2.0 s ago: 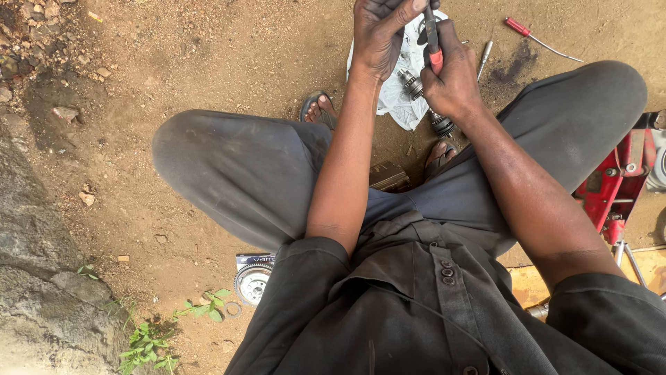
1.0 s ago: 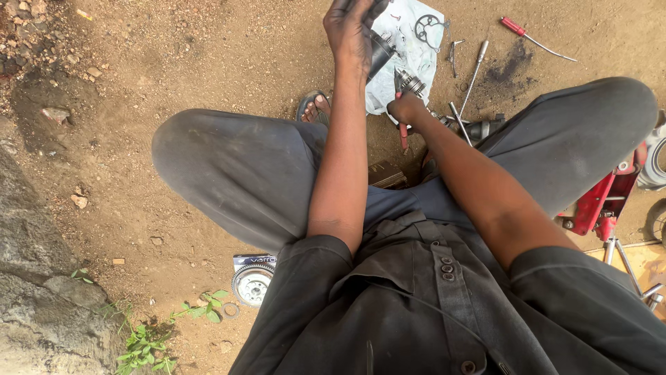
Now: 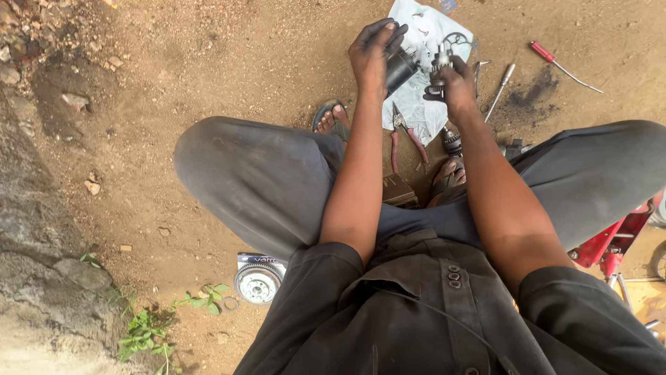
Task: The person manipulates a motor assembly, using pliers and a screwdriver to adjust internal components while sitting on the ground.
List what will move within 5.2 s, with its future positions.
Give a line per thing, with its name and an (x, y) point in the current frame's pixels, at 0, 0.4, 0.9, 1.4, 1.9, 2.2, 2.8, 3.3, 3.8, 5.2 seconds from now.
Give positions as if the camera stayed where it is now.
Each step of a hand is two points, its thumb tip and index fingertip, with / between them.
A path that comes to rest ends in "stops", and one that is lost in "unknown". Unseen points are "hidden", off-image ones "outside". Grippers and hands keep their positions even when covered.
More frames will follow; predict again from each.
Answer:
starter motor gear and shaft assembly: (440, 71) (484, 65) (498, 91) (511, 105) (553, 102) (534, 100) (534, 113) (521, 102) (508, 98) (512, 93)
left hand: (392, 16)/(394, 9) (448, 9)/(453, 3) (459, 36)/(463, 24) (469, 42)/(473, 33) (496, 58)/(497, 25) (476, 64)/(471, 20) (477, 48)/(475, 41) (462, 57)/(480, 42) (457, 49)/(474, 39) (456, 55)/(455, 52)
right hand: (437, 71)/(443, 55) (454, 48)/(465, 31) (464, 50)/(473, 34) (481, 50)/(486, 37) (522, 54)/(529, 27) (501, 57)/(503, 24) (509, 49)/(500, 42) (500, 55)/(497, 42) (488, 51)/(497, 35) (477, 72)/(487, 70)

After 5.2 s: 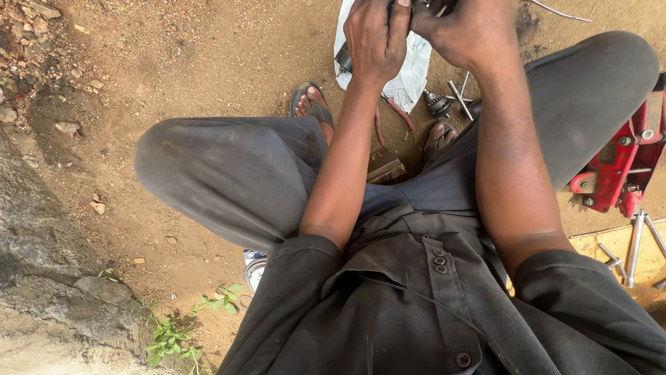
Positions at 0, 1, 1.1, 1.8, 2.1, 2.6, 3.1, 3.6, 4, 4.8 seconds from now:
starter motor gear and shaft assembly: (429, 8) (441, 50) (421, 35) (359, 1) (360, 1) (361, 1) (384, 20) (400, 51) (396, 48) (397, 31)
left hand: outside (443, 45)/(451, 9) (421, 14)/outside outside unknown

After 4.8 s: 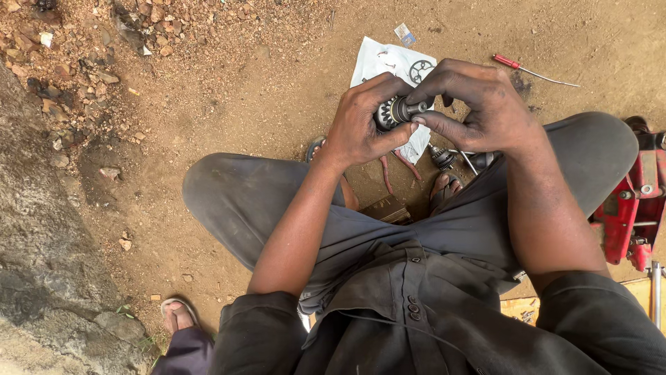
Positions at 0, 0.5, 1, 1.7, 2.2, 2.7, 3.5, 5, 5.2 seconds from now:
starter motor gear and shaft assembly: (395, 111) (376, 88) (353, 64) (360, 71) (390, 88) (401, 101) (408, 124) (405, 127) (402, 128)
large red-handled combination pliers: hidden hidden outside (552, 91) (479, 145) (448, 110) (466, 115) stops
left hand: (413, 130)/(413, 100) (394, 101)/(392, 85) (375, 69)/(372, 59) (390, 73)/(377, 68) (413, 97)/(403, 89) (420, 120)/(416, 88) (423, 144)/(424, 107) (416, 146)/(422, 116) (417, 149)/(422, 116)
right hand: (420, 121)/(416, 100) (380, 57)/(332, 21) (100, 295)/(48, 241) (567, 68)/(567, 60) (459, 173)/(459, 150) (480, 136)/(444, 85) (503, 129)/(454, 105) (511, 131)/(453, 110) (520, 135)/(457, 113)

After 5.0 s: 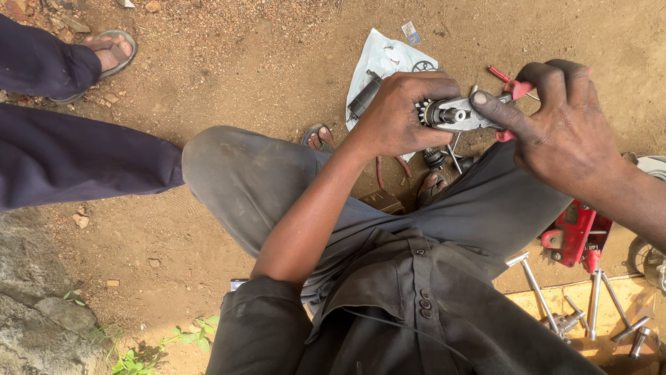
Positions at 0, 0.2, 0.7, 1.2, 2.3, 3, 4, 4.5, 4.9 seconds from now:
starter motor gear and shaft assembly: (435, 114) (434, 114) (440, 123) (433, 113) (434, 91) (445, 114) (408, 86) (426, 81) (433, 92)
large red-handled combination pliers: (487, 112) (490, 113) (501, 120) (492, 107) (509, 88) (518, 93) (459, 109) (471, 100) (514, 84)
left hand: (443, 133)/(454, 104) (446, 136)/(457, 104) (450, 144)/(462, 102) (447, 134)/(457, 99) (462, 121)/(454, 78) (475, 153)/(482, 95) (430, 88)/(417, 66) (431, 86)/(416, 69) (453, 100)/(439, 74)
right hand: (525, 131)/(477, 103) (532, 135)/(480, 107) (531, 123)/(491, 92) (525, 125)/(483, 93) (466, 128)/(487, 78) (446, 143)/(461, 108) (505, 148)/(522, 126) (504, 140)/(522, 111) (448, 118)/(502, 84)

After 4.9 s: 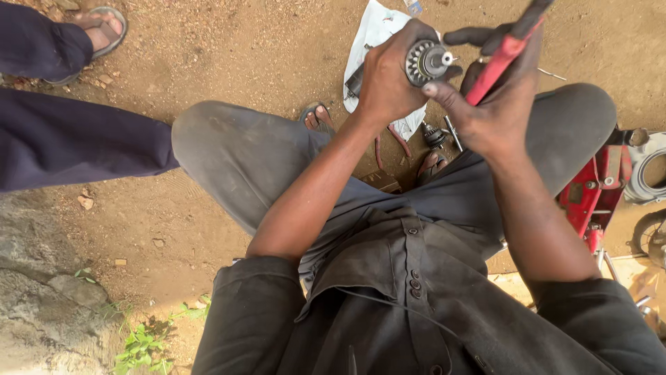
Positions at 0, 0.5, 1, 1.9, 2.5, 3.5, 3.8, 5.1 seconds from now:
starter motor gear and shaft assembly: (427, 63) (421, 85) (424, 89) (396, 57) (396, 51) (419, 106) (418, 103) (433, 105)
large red-handled combination pliers: (508, 50) (478, 61) (543, 162) (452, 82) (507, 67) (533, 114) (545, 120) (499, 112)
left hand: (448, 71)/(432, 42) (441, 107)/(442, 50) (446, 86)/(437, 65) (432, 57)/(408, 31) (438, 56)/(411, 27) (436, 123)/(455, 77) (430, 113)/(439, 80) (439, 122)/(461, 87)
right hand: (440, 90)/(498, 51) (425, 105)/(472, 69) (494, 144)/(522, 134) (476, 128)/(497, 103) (491, 112)/(507, 91) (430, 129)/(493, 103) (456, 129)/(492, 99) (527, 136)/(501, 111)

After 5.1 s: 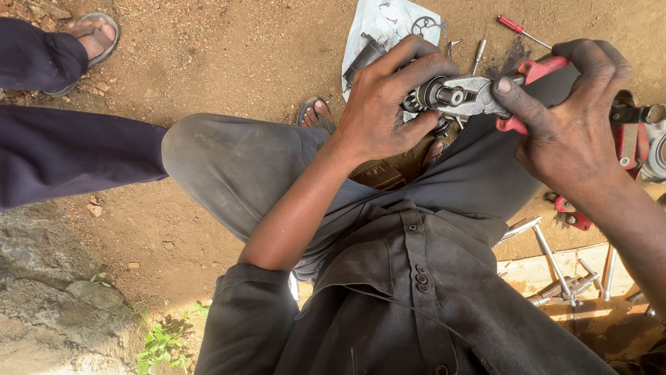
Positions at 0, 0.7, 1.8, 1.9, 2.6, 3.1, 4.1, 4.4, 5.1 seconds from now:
starter motor gear and shaft assembly: (427, 96) (430, 119) (418, 104) (418, 104) (409, 64) (424, 68) (397, 74) (395, 79) (384, 59)
large red-handled combination pliers: (499, 97) (515, 114) (505, 99) (501, 101) (497, 83) (493, 39) (512, 61) (497, 149) (492, 112)
left hand: (434, 112)/(454, 76) (449, 134)/(469, 96) (438, 121)/(458, 76) (437, 117)/(453, 76) (421, 78)/(425, 43) (437, 110)/(447, 48) (442, 78)/(423, 41) (437, 78)/(419, 52) (409, 58)/(397, 36)
right hand: (530, 120)/(501, 96) (548, 125)/(545, 62) (558, 111)/(545, 51) (551, 110)/(543, 54) (472, 130)/(479, 75) (438, 110)/(454, 46) (469, 116)/(494, 77) (488, 140)/(537, 105) (461, 124)/(486, 103)

